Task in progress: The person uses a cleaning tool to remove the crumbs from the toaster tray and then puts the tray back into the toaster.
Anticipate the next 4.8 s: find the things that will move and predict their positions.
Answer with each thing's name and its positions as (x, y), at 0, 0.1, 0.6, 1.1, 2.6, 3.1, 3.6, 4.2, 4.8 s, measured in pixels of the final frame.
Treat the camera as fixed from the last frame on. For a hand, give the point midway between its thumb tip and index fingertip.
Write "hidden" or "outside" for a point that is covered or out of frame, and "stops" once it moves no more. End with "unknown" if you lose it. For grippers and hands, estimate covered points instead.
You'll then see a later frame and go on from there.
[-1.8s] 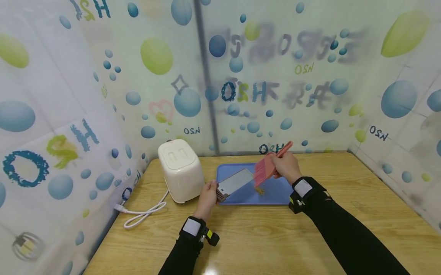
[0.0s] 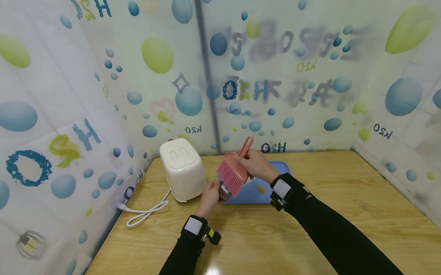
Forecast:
metal crumb tray: (226, 192) (226, 192) (227, 193) (228, 190) (236, 184) stops
pink hand brush: (234, 169) (234, 169) (235, 171) (240, 169) (263, 161) (264, 162) (264, 164) (267, 165) (271, 166)
right hand: (242, 161) (241, 162) (243, 162) (249, 161) (271, 155) (272, 154) (274, 154) (277, 156) (281, 157)

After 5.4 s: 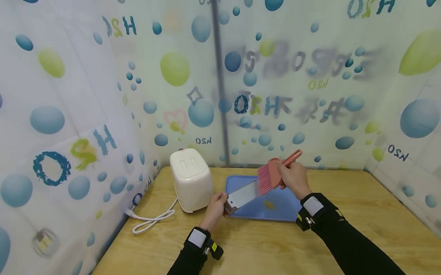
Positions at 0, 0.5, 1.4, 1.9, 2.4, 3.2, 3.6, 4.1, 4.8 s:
metal crumb tray: (243, 196) (234, 202) (231, 206) (233, 205) (237, 202) (243, 200) stops
pink hand brush: (274, 173) (250, 179) (244, 185) (247, 184) (254, 182) (265, 179) (270, 179) (273, 180) (276, 182)
right hand: (283, 167) (259, 171) (252, 177) (255, 176) (263, 174) (275, 171) (279, 171) (283, 171) (286, 173)

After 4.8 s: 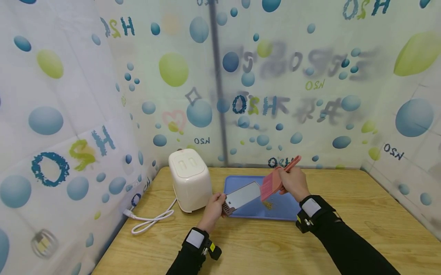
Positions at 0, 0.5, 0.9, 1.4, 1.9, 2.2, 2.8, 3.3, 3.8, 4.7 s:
metal crumb tray: (242, 198) (242, 197) (242, 198) (242, 198) (231, 202) (229, 206) (228, 206) (230, 204) (233, 202) (238, 199)
pink hand brush: (274, 181) (275, 182) (278, 179) (265, 168) (246, 181) (241, 185) (242, 188) (244, 187) (249, 185) (259, 182)
right hand: (284, 172) (285, 173) (288, 170) (275, 162) (255, 172) (250, 177) (250, 179) (253, 179) (258, 176) (269, 173)

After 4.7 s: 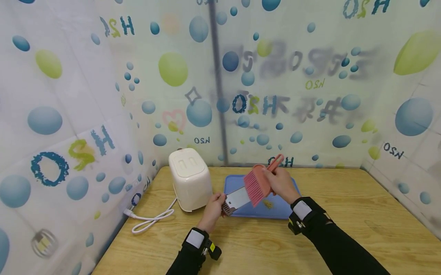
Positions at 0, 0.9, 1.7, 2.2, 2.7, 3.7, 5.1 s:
metal crumb tray: (238, 199) (240, 197) (240, 197) (241, 197) (241, 196) (230, 201) (229, 203)
pink hand brush: (259, 182) (267, 180) (271, 183) (273, 184) (276, 179) (243, 183) (244, 187)
right hand: (269, 172) (276, 172) (282, 174) (285, 176) (286, 171) (250, 176) (251, 178)

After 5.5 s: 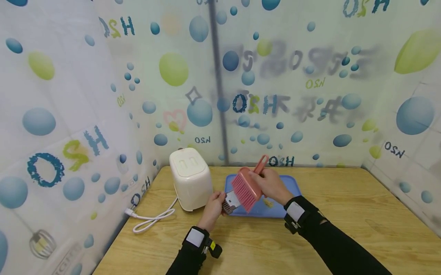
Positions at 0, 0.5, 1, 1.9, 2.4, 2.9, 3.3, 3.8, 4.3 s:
metal crumb tray: (232, 202) (235, 199) (238, 198) (240, 196) stops
pink hand brush: (248, 186) (253, 183) (257, 181) (265, 178) (268, 178) (270, 179) (271, 180) (273, 182) (276, 181)
right hand: (256, 176) (259, 175) (265, 172) (273, 171) (278, 171) (280, 171) (281, 172) (283, 174) (286, 171)

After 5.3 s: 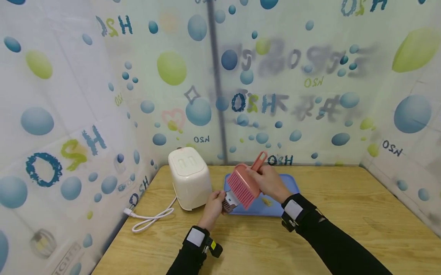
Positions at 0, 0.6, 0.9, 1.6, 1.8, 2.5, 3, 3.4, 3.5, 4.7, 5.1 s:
metal crumb tray: (231, 201) (228, 204) (229, 203) (232, 200) (233, 199) (237, 198) (239, 197) stops
pink hand brush: (245, 182) (241, 186) (242, 185) (248, 183) (249, 183) (255, 181) (259, 179) (262, 179) (263, 179) (269, 180) (271, 181)
right hand: (253, 173) (248, 176) (249, 176) (255, 173) (257, 173) (263, 171) (268, 170) (271, 171) (271, 171) (279, 172) (281, 173)

